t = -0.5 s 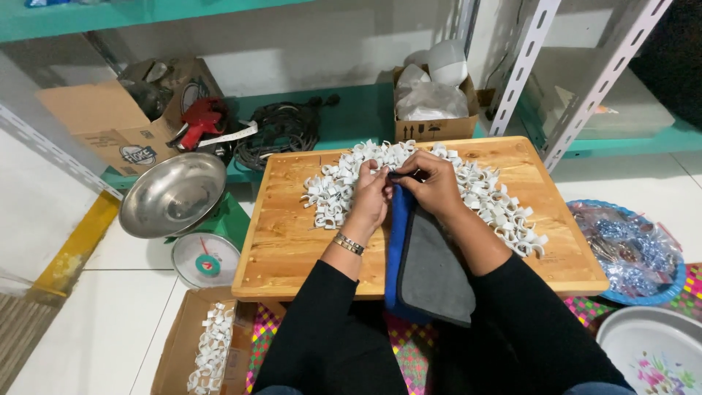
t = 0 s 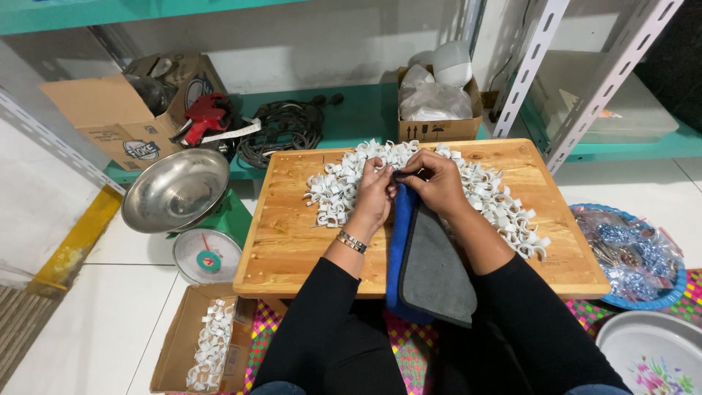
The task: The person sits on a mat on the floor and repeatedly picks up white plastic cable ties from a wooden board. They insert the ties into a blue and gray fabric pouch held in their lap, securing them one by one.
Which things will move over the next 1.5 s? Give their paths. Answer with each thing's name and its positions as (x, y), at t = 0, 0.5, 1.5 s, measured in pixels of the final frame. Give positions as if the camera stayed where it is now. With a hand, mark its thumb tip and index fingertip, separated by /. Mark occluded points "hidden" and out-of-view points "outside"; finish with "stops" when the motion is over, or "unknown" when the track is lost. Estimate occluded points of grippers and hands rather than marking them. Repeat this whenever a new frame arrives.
right hand: (400, 178)/(403, 170) (402, 174)/(406, 167) (389, 180)/(386, 163)

